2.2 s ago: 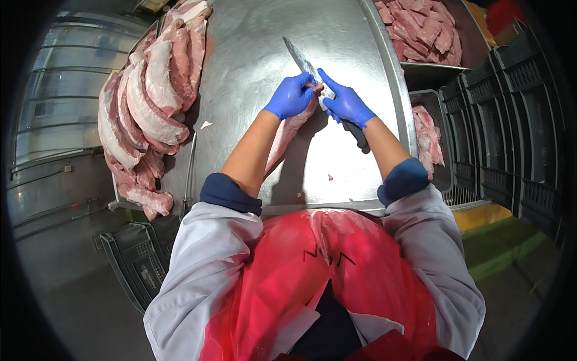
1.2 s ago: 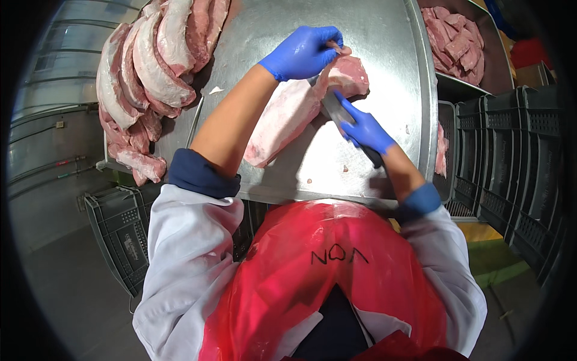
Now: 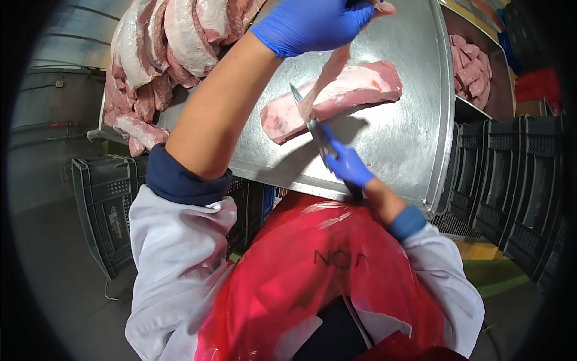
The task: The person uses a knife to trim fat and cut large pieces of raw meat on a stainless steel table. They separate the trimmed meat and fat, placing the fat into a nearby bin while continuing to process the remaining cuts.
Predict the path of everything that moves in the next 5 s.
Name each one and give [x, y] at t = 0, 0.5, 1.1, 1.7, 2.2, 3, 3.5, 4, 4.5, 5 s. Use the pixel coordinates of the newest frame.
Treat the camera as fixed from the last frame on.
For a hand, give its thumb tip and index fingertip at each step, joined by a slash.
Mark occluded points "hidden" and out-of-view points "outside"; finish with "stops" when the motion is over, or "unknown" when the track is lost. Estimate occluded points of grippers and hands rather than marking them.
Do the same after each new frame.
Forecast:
black-handled butcher knife: [321, 140] [294, 124] [277, 152] [392, 90] [387, 133] [418, 162] [382, 87] [371, 113] [367, 96] [350, 125]
long narrow pink meat strip: [334, 63] [301, 67] [424, 30] hidden hidden hidden hidden hidden hidden hidden
wide pale strip of fat: hidden hidden hidden hidden hidden hidden hidden [364, 67] [364, 68] [347, 75]
left hand: [371, 9]/[372, 2] outside unknown
right hand: [329, 156]/[325, 124] [300, 141]/[297, 113] [283, 162]/[272, 129] [396, 108]/[401, 82] [383, 146]/[395, 120] [412, 174]/[429, 151] [379, 94]/[391, 73] [371, 127]/[377, 97] [364, 104]/[371, 75] [352, 134]/[353, 103]

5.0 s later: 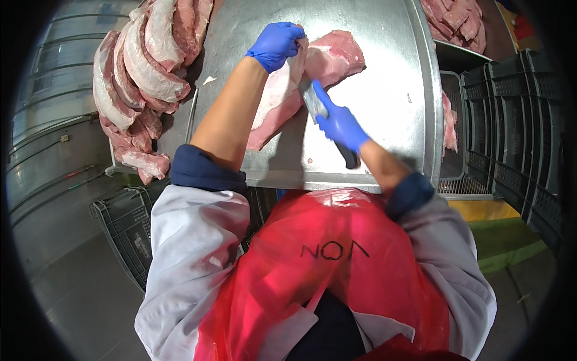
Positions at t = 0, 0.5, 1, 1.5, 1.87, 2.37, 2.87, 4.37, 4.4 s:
black-handled butcher knife: [317, 108] [304, 94] [296, 128] [269, 111] [255, 117] [254, 138] [235, 152] [361, 123] [362, 113]
wide pale strip of fat: [298, 58] [294, 55] [271, 61] [254, 66] [231, 72] [206, 75] hidden [420, 110] [420, 110]
left hand: [301, 35]/[303, 36] [291, 30]/[292, 30] [246, 31]/[243, 32] [215, 34]/[210, 38] [167, 48]/[164, 52] [128, 61]/[123, 64] outside/[404, 0] [287, 92]/[275, 83] [300, 89]/[288, 79]
right hand: [322, 118]/[315, 84] [305, 99]/[299, 68] [302, 132]/[294, 102] [274, 117]/[262, 89] [264, 128]/[253, 100] [256, 139]/[247, 113] [237, 150]/[225, 125] [363, 148]/[370, 112] [364, 138]/[373, 103]

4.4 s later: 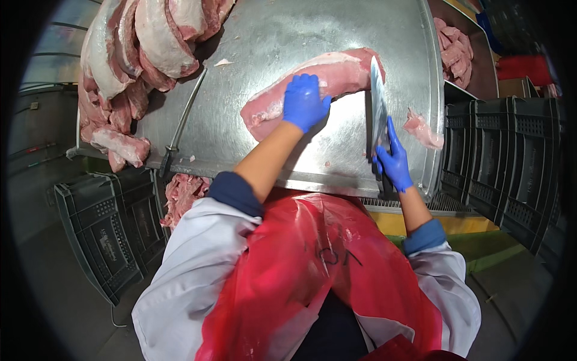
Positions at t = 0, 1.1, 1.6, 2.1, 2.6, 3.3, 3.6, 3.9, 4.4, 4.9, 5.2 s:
black-handled butcher knife: [380, 126] [308, 101] [295, 139] [263, 124] [374, 110] [481, 179] [406, 128] [369, 68] [375, 115] [409, 143] [390, 100]
long pink pork loin: [312, 84] [312, 82] [312, 82] [312, 82] [312, 82] [312, 82] [315, 81] [315, 107] [319, 112] [322, 110] [328, 110]
short pink meat trimming: hidden [298, 71] [273, 82] [237, 79] [111, 114] hidden hidden hidden hidden hidden hidden
left hand: [325, 94]/[314, 82] [298, 73]/[294, 76] [279, 66]/[277, 66] [239, 68]/[243, 63] [95, 123]/[89, 102] [435, 138]/[442, 114] [289, 106]/[272, 77] [306, 138]/[289, 102] [308, 143]/[296, 107] [340, 102]/[322, 85] [348, 74]/[337, 73]
right hand: [378, 149]/[389, 119] [311, 115]/[310, 84] [302, 149]/[298, 118] [266, 132]/[259, 103] [369, 126]/[385, 102] [472, 181]/[491, 181] [401, 142]/[414, 118] [373, 78]/[368, 52] [379, 127]/[377, 97] [408, 163]/[413, 128] [387, 110]/[398, 84]

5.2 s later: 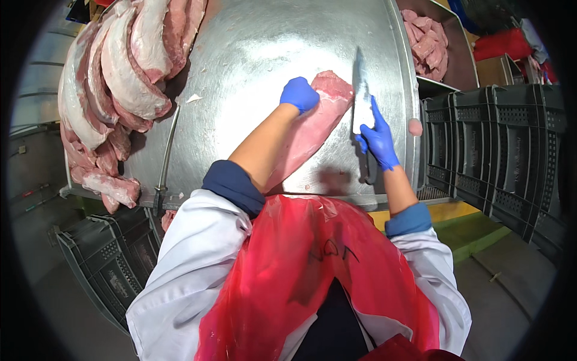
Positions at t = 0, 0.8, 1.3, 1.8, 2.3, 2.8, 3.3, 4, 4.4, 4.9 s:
black-handled butcher knife: [363, 116] [323, 124] [320, 145] [304, 149] [292, 186] [316, 116] [299, 179] [267, 183] [343, 80] [352, 83]
long pink pork loin: [303, 133] [291, 138] [291, 138] [291, 138] [291, 138] [291, 138] [291, 138] [291, 138] [291, 138] [305, 136]
thin pink and white fat strip: hidden [313, 91] [303, 99] [292, 104] [248, 105] [238, 153] [270, 159] [168, 208] hidden hidden
left hand: [319, 93]/[308, 92] [320, 84]/[316, 88] [313, 79]/[312, 83] [306, 78]/[302, 82] [236, 74]/[238, 77] [264, 151]/[266, 146] [267, 150]/[264, 145] [144, 233]/[138, 222] [202, 203]/[188, 189] [319, 85]/[309, 88]
right hand: [361, 127]/[371, 98] [323, 129]/[320, 102] [324, 154]/[322, 122] [308, 154]/[305, 123] [301, 200]/[294, 164] [321, 125]/[319, 96] [304, 191]/[296, 161] [276, 189]/[257, 162] [340, 83]/[350, 59] [349, 90]/[365, 67]

